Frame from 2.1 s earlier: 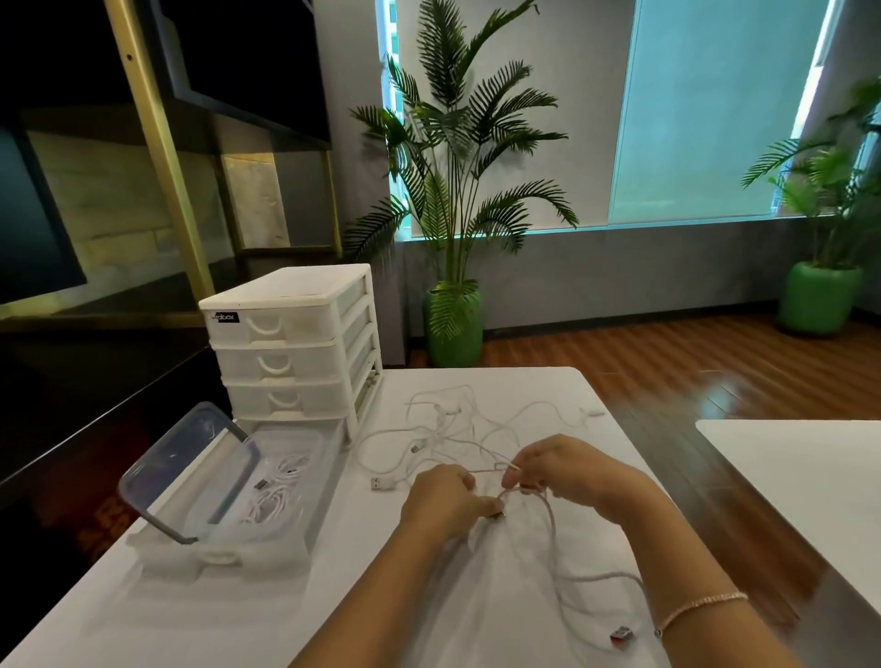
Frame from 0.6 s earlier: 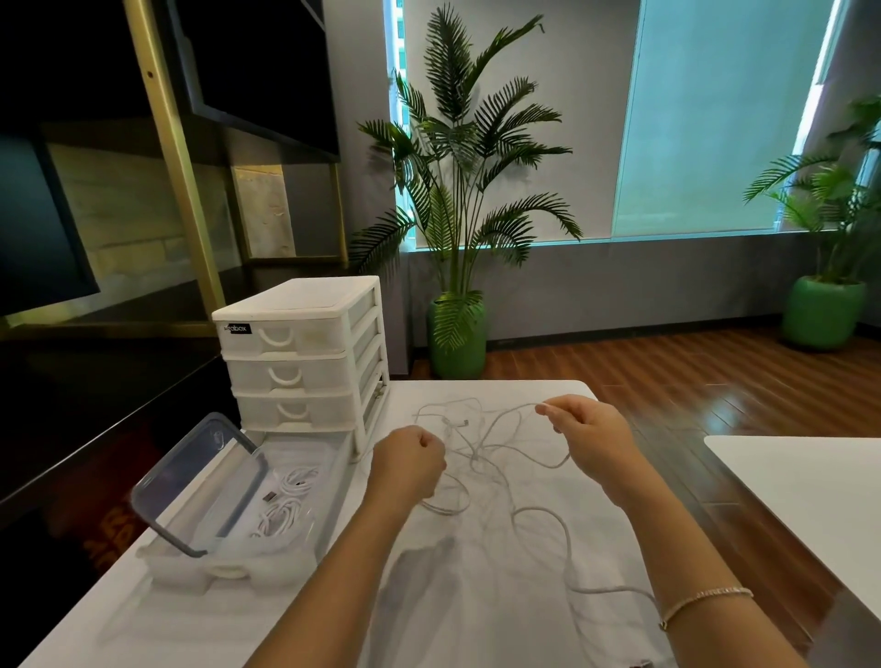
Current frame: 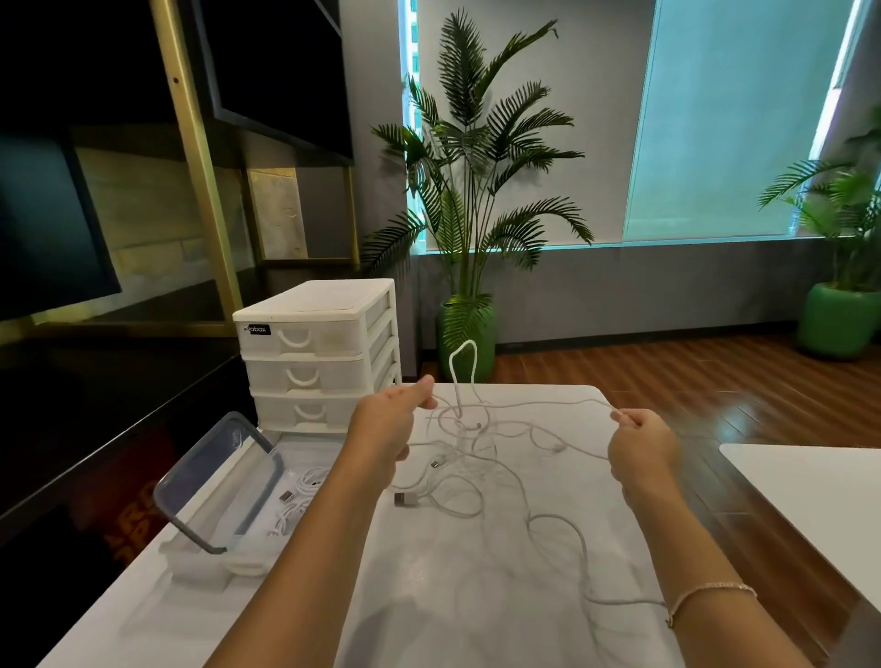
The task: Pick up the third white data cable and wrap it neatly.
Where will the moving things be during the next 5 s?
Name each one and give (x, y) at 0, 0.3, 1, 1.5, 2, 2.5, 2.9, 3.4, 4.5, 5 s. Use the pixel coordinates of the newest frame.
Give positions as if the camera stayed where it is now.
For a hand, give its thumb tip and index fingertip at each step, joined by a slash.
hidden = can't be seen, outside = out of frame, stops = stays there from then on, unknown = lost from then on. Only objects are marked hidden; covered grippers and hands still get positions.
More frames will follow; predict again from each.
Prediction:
white USB data cable: (512, 410) (520, 412) (528, 420) (510, 370) (490, 394) (481, 410) (496, 435) (472, 445) (500, 457) (498, 460)
left hand: (432, 376)/(437, 409) (420, 361)/(431, 392) (507, 381)/(523, 396) (425, 320)/(452, 326) (327, 335)/(351, 331) (446, 382)/(466, 384) (487, 414)/(496, 443) (445, 422)/(462, 398) (493, 443)/(520, 463) (496, 458)/(525, 471)
right hand: (627, 416)/(612, 414) (655, 403)/(645, 404) (522, 387)/(517, 349) (532, 404)/(539, 390) (609, 428)/(635, 397) (483, 431)/(496, 348) (502, 410)/(489, 398) (480, 447)/(475, 452) (505, 433)/(500, 436) (503, 425)/(500, 429)

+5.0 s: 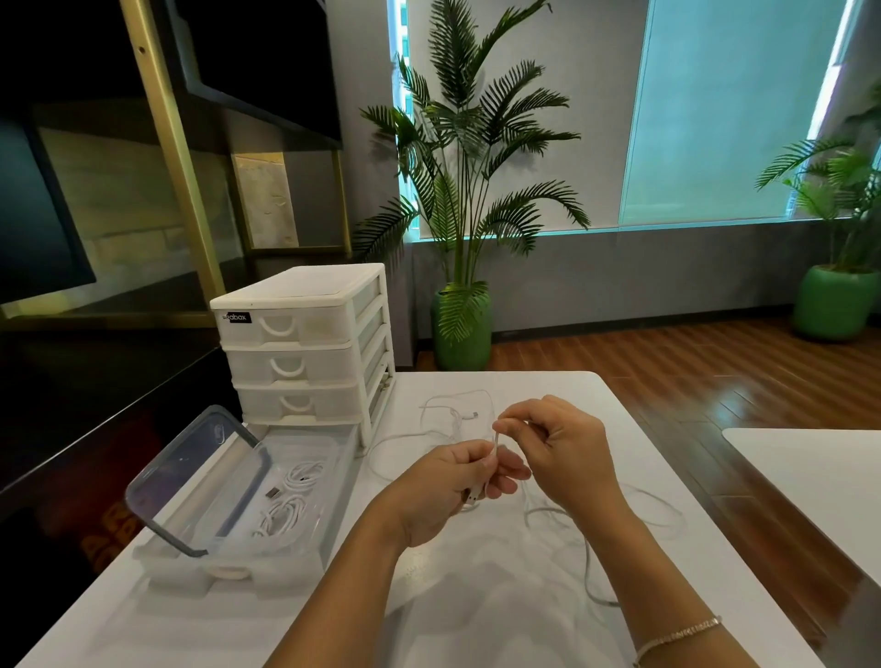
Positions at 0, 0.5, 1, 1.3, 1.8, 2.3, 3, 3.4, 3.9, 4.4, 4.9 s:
white USB data cable: (496, 452) (473, 427) (476, 446) (476, 450) (509, 452) (502, 430) (476, 400) (489, 412) (491, 410) (456, 423) (448, 442)
left hand: (493, 449)/(525, 462) (433, 403)/(467, 389) (447, 404)/(451, 386) (453, 402)/(466, 389) (504, 448)/(514, 472) (467, 414)/(480, 450) (373, 384)/(387, 394) (422, 395)/(454, 402) (422, 395)/(453, 396) (420, 393)/(445, 407) (422, 391)/(437, 377)
right hand: (501, 414)/(498, 418) (480, 429)/(473, 409) (476, 453)/(475, 448) (472, 466)/(468, 460) (515, 429)/(527, 424) (518, 414)/(509, 401) (590, 425)/(568, 407) (548, 432)/(523, 394) (563, 372)/(548, 352) (460, 394)/(444, 386) (449, 456)/(446, 446)

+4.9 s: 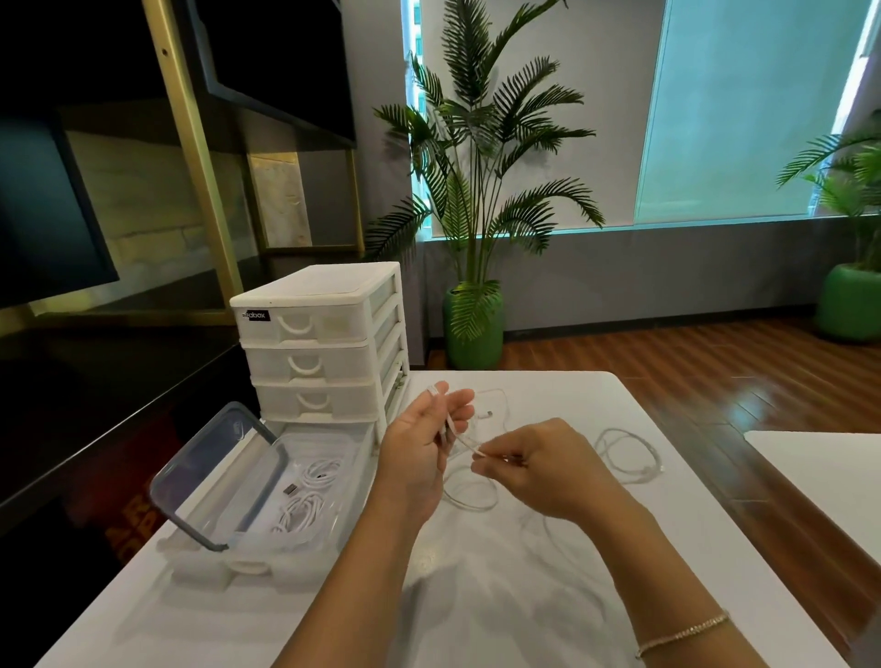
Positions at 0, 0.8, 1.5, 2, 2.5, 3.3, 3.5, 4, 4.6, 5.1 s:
white USB data cable: (465, 441) (503, 443) (467, 349) (465, 313) (468, 243) (479, 350) (485, 408) (486, 443) (485, 452) (508, 460)
left hand: (439, 390)/(454, 376) (489, 438)/(516, 469) (413, 324)/(436, 337) (400, 316)/(432, 319) (275, 297)/(286, 281) (429, 339)/(451, 343) (465, 379)/(481, 394) (461, 409)/(493, 403) (488, 419)/(512, 416) (497, 446)/(531, 482)
right hand: (466, 455)/(462, 445) (513, 411)/(507, 411) (513, 407)/(519, 407) (471, 342)/(458, 352) (638, 200)/(605, 223) (517, 356)/(525, 289) (473, 379)/(461, 363) (496, 430)/(492, 446) (482, 461)/(479, 473) (516, 426)/(515, 429)

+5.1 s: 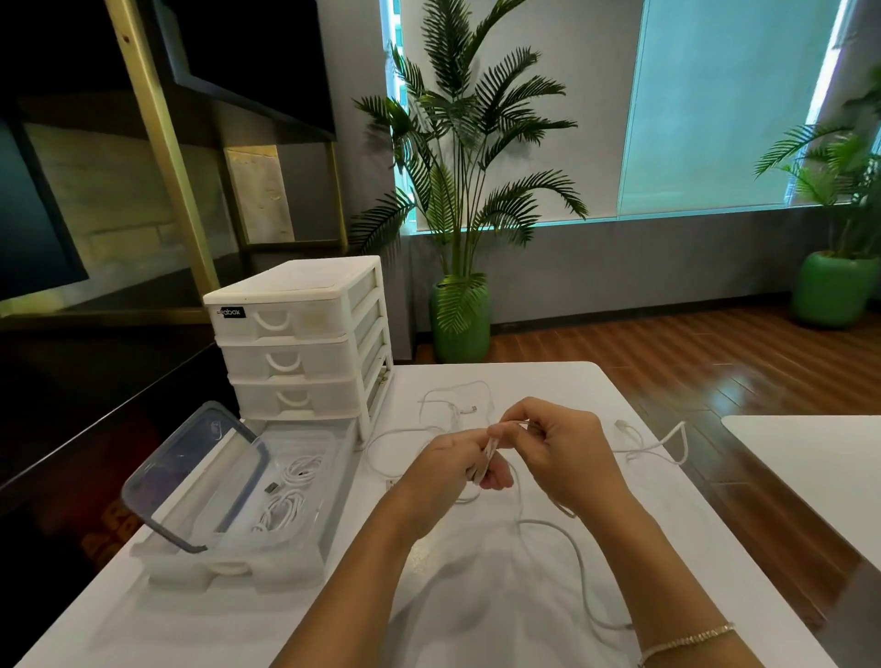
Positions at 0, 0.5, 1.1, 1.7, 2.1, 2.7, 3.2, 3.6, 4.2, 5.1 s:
white USB data cable: (489, 452) (485, 442) (469, 424) (452, 424) (446, 430) (470, 419) (493, 431) (493, 434) (486, 434) (448, 418)
left hand: (478, 438)/(511, 472) (493, 434)/(523, 442) (441, 380)/(455, 413) (416, 400)/(446, 385) (413, 392)/(443, 382) (468, 395)/(486, 379) (492, 415)/(504, 449) (483, 411)/(509, 440) (460, 394)/(509, 425) (444, 387)/(474, 406)
right hand: (497, 417)/(496, 421) (487, 412)/(486, 422) (494, 407)/(500, 431) (485, 415)/(480, 410) (467, 454)/(462, 434) (482, 430)/(467, 454) (496, 395)/(496, 425) (506, 398)/(493, 395) (496, 406)/(483, 403) (452, 428)/(444, 428)

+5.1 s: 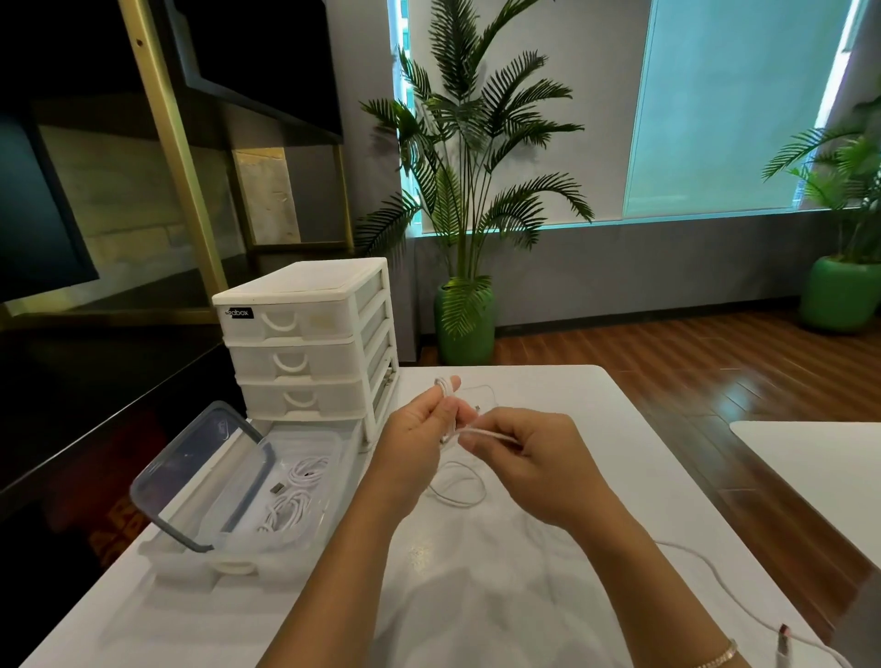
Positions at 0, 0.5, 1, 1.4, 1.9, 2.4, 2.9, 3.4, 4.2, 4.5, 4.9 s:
white USB data cable: (454, 420) (463, 431) (440, 415) (424, 405) (426, 399) (450, 405) (414, 402) (424, 383) (431, 405) (471, 421) (430, 403)
left hand: (450, 389)/(480, 408) (455, 401)/(473, 450) (409, 373)/(440, 410) (376, 368)/(416, 365) (384, 367)/(426, 355) (425, 381)/(458, 372) (378, 382)/(397, 369) (382, 380)/(405, 362) (398, 378)/(420, 380) (443, 387)/(474, 411) (397, 372)/(421, 359)
right hand: (458, 430)/(450, 430) (482, 390)/(472, 403) (462, 385)/(446, 382) (444, 400)/(434, 391) (453, 407)/(441, 416) (501, 436)/(490, 460) (495, 420)/(486, 441) (528, 372)/(509, 371) (511, 411)/(535, 383) (471, 388)/(459, 350) (449, 406)/(441, 393)

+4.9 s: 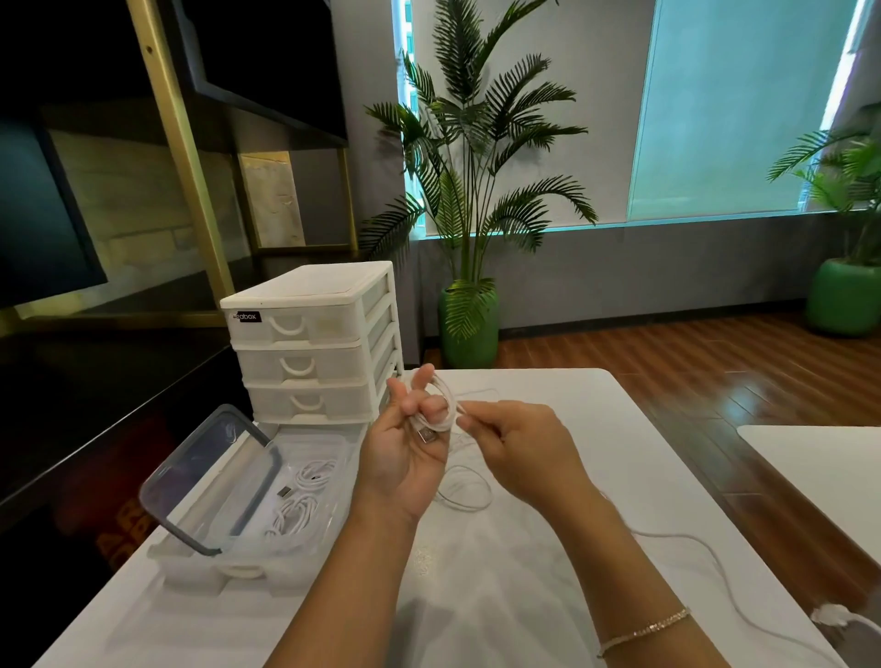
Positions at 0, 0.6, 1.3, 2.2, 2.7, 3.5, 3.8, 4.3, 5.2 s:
white USB data cable: (438, 408) (482, 452) (478, 441) (453, 425) (477, 441) (490, 437) (499, 442) (482, 438) (492, 435)
left hand: (404, 376)/(429, 364) (478, 412)/(494, 441) (452, 392)/(487, 449) (430, 383)/(461, 391) (460, 401)/(480, 431) (494, 429)/(515, 429) (485, 409)/(482, 394) (475, 407)/(494, 419) (485, 402)/(484, 411)
right hand: (457, 410)/(448, 397) (469, 451)/(465, 455) (490, 406)/(485, 395) (479, 440)/(475, 436) (498, 404)/(497, 395) (491, 414)/(487, 410) (497, 412)/(502, 436) (481, 424)/(500, 420) (530, 383)/(520, 414)

